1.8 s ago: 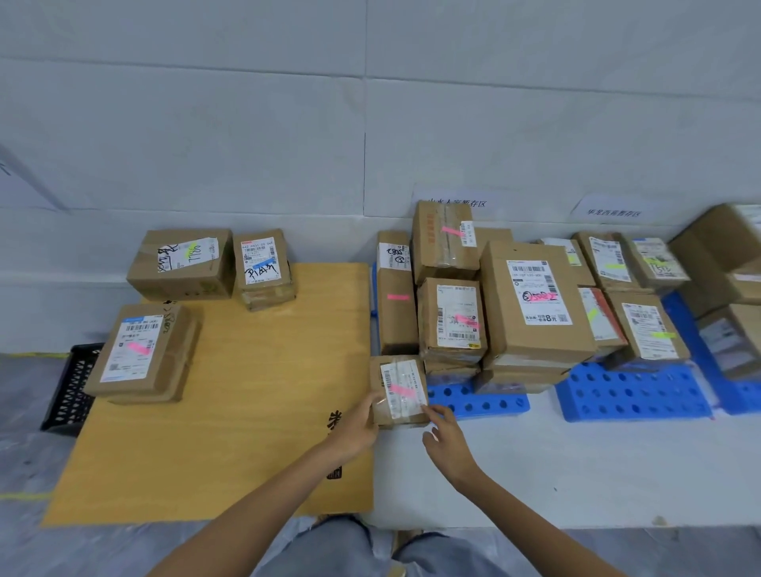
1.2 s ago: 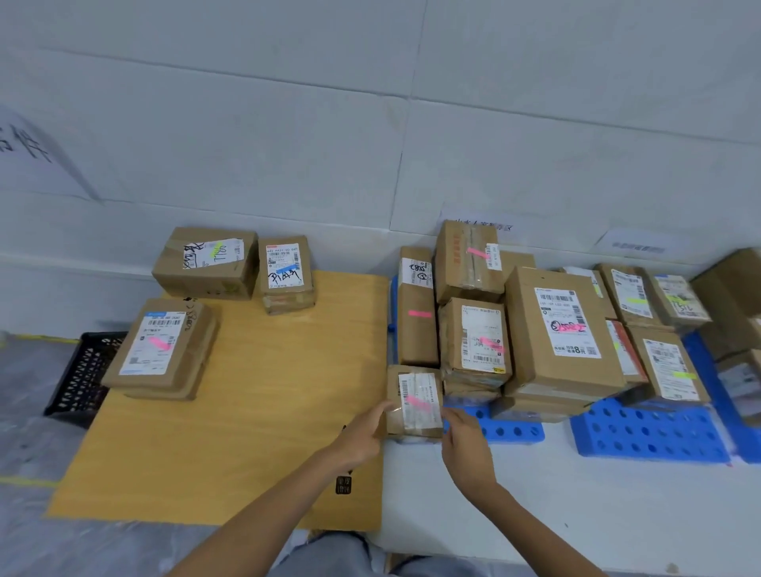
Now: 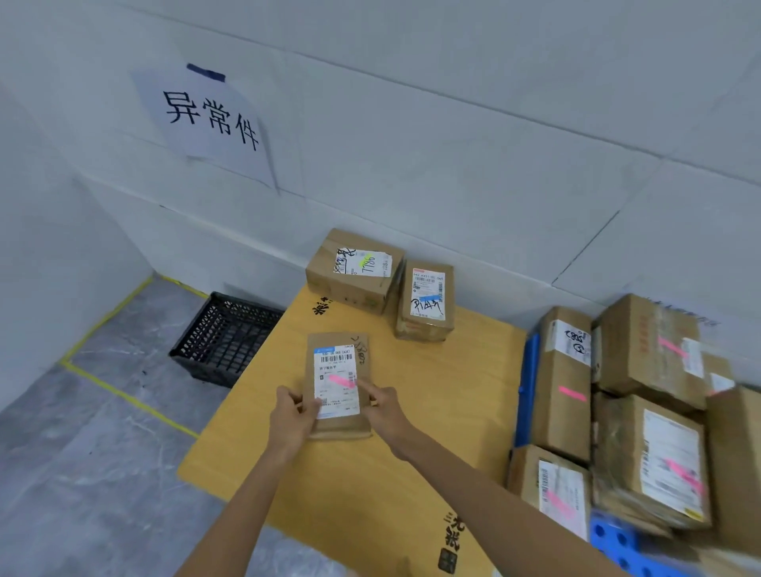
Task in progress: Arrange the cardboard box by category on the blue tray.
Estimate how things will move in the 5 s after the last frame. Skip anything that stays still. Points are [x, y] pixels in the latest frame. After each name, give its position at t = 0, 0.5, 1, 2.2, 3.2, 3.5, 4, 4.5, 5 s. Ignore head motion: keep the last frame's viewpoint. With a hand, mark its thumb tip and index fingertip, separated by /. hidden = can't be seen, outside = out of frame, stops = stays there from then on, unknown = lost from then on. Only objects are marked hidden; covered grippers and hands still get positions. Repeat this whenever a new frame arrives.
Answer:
box with pink mark and blue-cornered label: [338, 384] [476, 382] outside outside outside outside [756, 371] stops
left hand: [320, 401]/[303, 403] [470, 416]/[460, 377] outside outside outside outside [750, 367]/[757, 355] [550, 348]/[562, 342] [421, 323]/[421, 299]
right hand: [356, 407]/[350, 377] [505, 418]/[504, 382] outside outside outside outside outside [705, 346]/[689, 346] [471, 322]/[459, 301]

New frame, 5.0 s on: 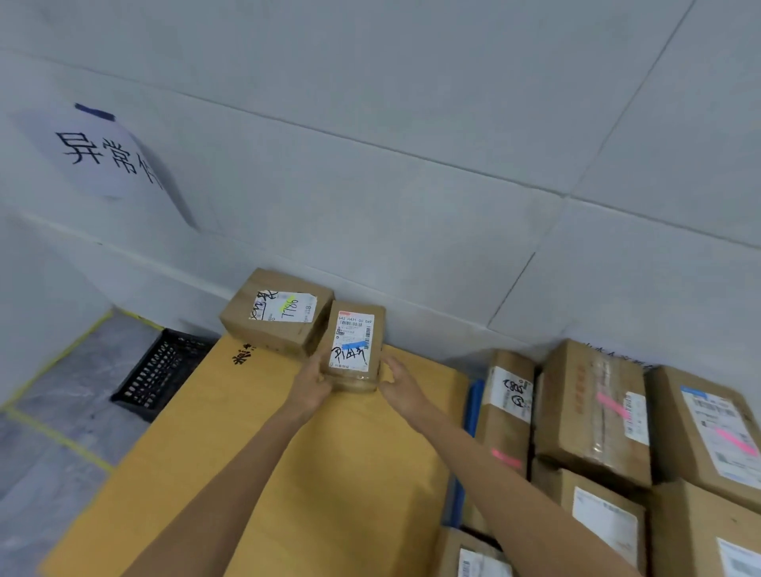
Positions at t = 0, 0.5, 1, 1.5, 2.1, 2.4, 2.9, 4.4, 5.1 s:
small box with blue mark and black handwriting: [353, 345] [352, 395] [514, 315] outside outside outside outside hidden hidden
left hand: [331, 380]/[334, 351] [334, 403]/[322, 400] [533, 371]/[534, 300] outside outside outside outside outside [192, 327]/[188, 302]
right hand: [379, 382]/[371, 355] [372, 428]/[370, 391] [616, 408]/[607, 344] outside outside outside outside outside [324, 352]/[313, 333]

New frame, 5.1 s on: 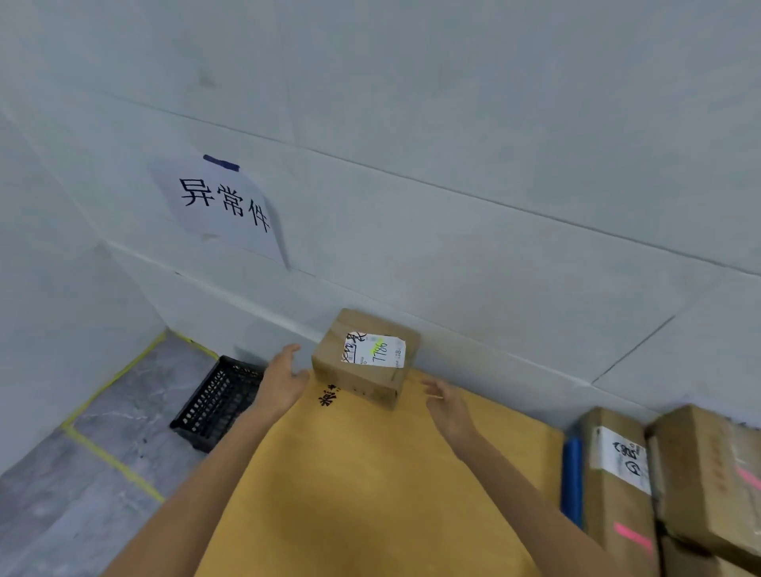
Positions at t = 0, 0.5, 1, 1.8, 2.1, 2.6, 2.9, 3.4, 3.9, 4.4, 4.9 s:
box with yellow-marked label 7786: [366, 356] [369, 373] [404, 452] outside outside outside outside outside outside outside outside
left hand: [306, 372]/[299, 346] [325, 363]/[321, 354] [373, 435]/[363, 423] outside unknown
right hand: [434, 404]/[419, 383] [407, 413]/[416, 388] [419, 471]/[430, 465] outside unknown

